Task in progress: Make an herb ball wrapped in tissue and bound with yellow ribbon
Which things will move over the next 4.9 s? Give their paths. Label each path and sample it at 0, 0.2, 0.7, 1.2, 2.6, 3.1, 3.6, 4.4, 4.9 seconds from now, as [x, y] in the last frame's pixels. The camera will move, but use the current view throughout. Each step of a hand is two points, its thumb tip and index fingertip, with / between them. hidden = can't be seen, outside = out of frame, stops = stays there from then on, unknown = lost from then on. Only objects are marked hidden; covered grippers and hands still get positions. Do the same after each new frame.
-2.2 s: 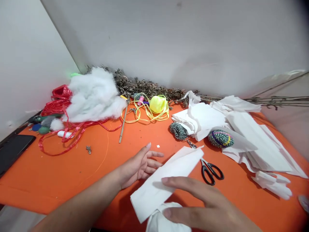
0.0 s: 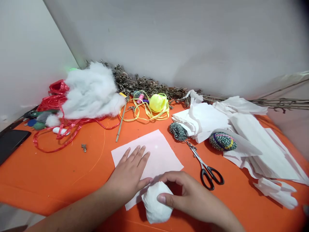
white tissue-wrapped herb ball: [157, 202] [161, 187] [152, 173] [152, 174] [153, 175] [150, 174] [151, 174] [150, 170] [154, 174]
white tissue sheet: [149, 161] [149, 167] [152, 176] [152, 176] [152, 176] [152, 176] [152, 176] [151, 173] [162, 169]
left hand: [152, 179]/[152, 155] [146, 182]/[156, 153] [145, 198]/[150, 145] [147, 195]/[156, 157] [148, 186]/[157, 163] [150, 188]/[156, 163] [150, 187]/[157, 162] [136, 154]/[133, 156] [150, 177]/[156, 169]
right hand: [159, 198]/[154, 189] [163, 181]/[160, 178] [153, 164]/[155, 168] [153, 164]/[153, 167] [151, 179]/[154, 158] [147, 179]/[148, 165] [148, 178]/[148, 166] [147, 177]/[148, 166] [150, 178]/[152, 160]

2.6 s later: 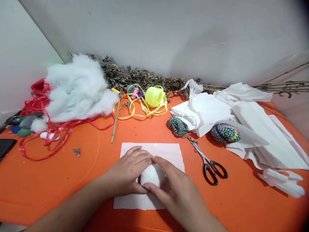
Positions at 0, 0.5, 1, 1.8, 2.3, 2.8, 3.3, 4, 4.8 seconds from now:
white tissue sheet: [152, 177] [152, 177] [152, 177] [150, 177] [161, 172] [160, 174] [159, 182] [161, 187] [160, 183]
left hand: [148, 188]/[156, 163] [151, 189]/[156, 163] [151, 188]/[157, 161] [133, 156]/[130, 158] [149, 181]/[155, 172] [149, 180]/[158, 165] [151, 182]/[160, 163] [153, 183]/[161, 177] [152, 183]/[159, 177]
right hand: [150, 181]/[152, 159] [147, 182]/[146, 167] [148, 180]/[147, 168] [146, 179]/[147, 167] [149, 182]/[150, 161] [155, 183]/[151, 169] [165, 176]/[157, 171] [159, 155]/[152, 144] [159, 155]/[154, 156]

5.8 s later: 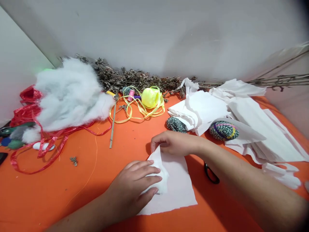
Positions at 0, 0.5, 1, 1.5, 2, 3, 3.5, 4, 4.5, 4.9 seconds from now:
white tissue sheet: [166, 184] [165, 184] [165, 185] [164, 188] [160, 189] [157, 193] [162, 190] [162, 194] [160, 193] [156, 189]
left hand: [154, 187]/[161, 182] [154, 188]/[161, 182] [154, 187]/[160, 180] [154, 186]/[161, 180] [152, 186]/[159, 181] [153, 182]/[158, 162] [155, 185]/[166, 171] [155, 187]/[166, 177] [155, 187]/[164, 174] [153, 181]/[157, 164]
right hand: [166, 148]/[154, 155] [155, 156]/[154, 156] [160, 154]/[157, 157] [167, 165]/[156, 168] [170, 176]/[157, 171] [167, 178]/[158, 174] [172, 165]/[170, 160] [171, 166]/[171, 168] [172, 178]/[162, 174] [171, 186]/[159, 178]

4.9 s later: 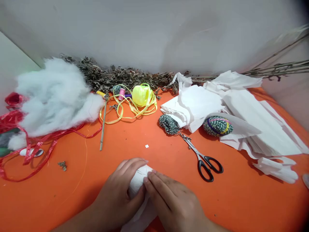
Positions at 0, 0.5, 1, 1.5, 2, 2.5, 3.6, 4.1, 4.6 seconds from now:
white tissue-wrapped herb ball: [141, 181] [135, 179] [134, 184] [131, 184] [130, 181] [130, 193] [130, 183] [125, 171] [131, 184]
white tissue sheet: [144, 192] [141, 186] [141, 179] [139, 177] [143, 177] [140, 192] [136, 183] [133, 166] [141, 179]
left hand: [143, 183]/[147, 164] [136, 182]/[141, 156] [136, 175]/[138, 163] [137, 184]/[138, 174] [132, 184]/[130, 150] [131, 196]/[134, 176] [133, 182]/[138, 174] [127, 169]/[127, 163] [132, 188]/[140, 177]
right hand: [157, 189]/[146, 181] [150, 201]/[137, 185] [145, 201]/[136, 190] [138, 207]/[136, 198] [145, 204]/[141, 191] [149, 176]/[144, 181] [147, 172]/[136, 168] [138, 181]/[136, 168] [143, 173]/[145, 165]

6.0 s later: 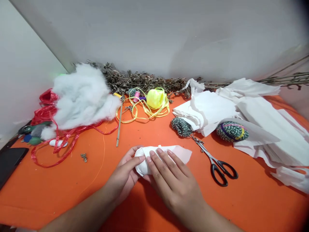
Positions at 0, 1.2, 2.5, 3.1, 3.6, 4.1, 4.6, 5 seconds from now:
white tissue-wrapped herb ball: [146, 162] [150, 174] [147, 172] [148, 166] [154, 173] [152, 169] [150, 179] [152, 171]
white tissue sheet: [157, 159] [164, 167] [150, 174] [153, 167] [156, 173] [155, 167] [152, 177] [155, 169]
left hand: [144, 155]/[145, 149] [160, 184]/[157, 152] [148, 161]/[150, 151] [150, 163]/[149, 149] [155, 171]/[151, 149] [158, 170]/[153, 152] [153, 170]/[156, 160] [151, 165]/[155, 156]
right hand: [153, 173]/[146, 160] [161, 166]/[153, 158] [154, 178]/[146, 159] [158, 188]/[162, 151] [161, 160]/[152, 154] [158, 165]/[160, 156] [152, 201]/[149, 165] [153, 180]/[153, 163]

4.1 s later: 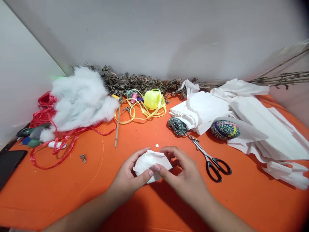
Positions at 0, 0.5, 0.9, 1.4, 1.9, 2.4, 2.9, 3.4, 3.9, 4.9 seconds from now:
white tissue-wrapped herb ball: [149, 167] [148, 176] [149, 168] [149, 173] [143, 168] [147, 185] [149, 181] [154, 186] [155, 189] [148, 182]
white tissue sheet: [153, 164] [149, 173] [152, 167] [151, 170] [147, 157] [154, 174] [154, 166] [156, 176] [158, 181] [151, 184]
left hand: [155, 167]/[151, 151] [150, 167]/[154, 158] [149, 162]/[153, 154] [152, 169]/[155, 162] [141, 160]/[141, 145] [147, 178]/[151, 158] [147, 176]/[151, 161] [155, 184]/[158, 158] [157, 185]/[164, 176] [153, 172]/[148, 147]
right hand: [156, 163]/[157, 154] [149, 196]/[146, 162] [150, 176]/[150, 160] [162, 169]/[159, 168] [162, 163]/[162, 134] [171, 160]/[173, 159] [160, 162]/[145, 157] [157, 160]/[144, 160] [156, 160]/[143, 161] [154, 187]/[143, 161]

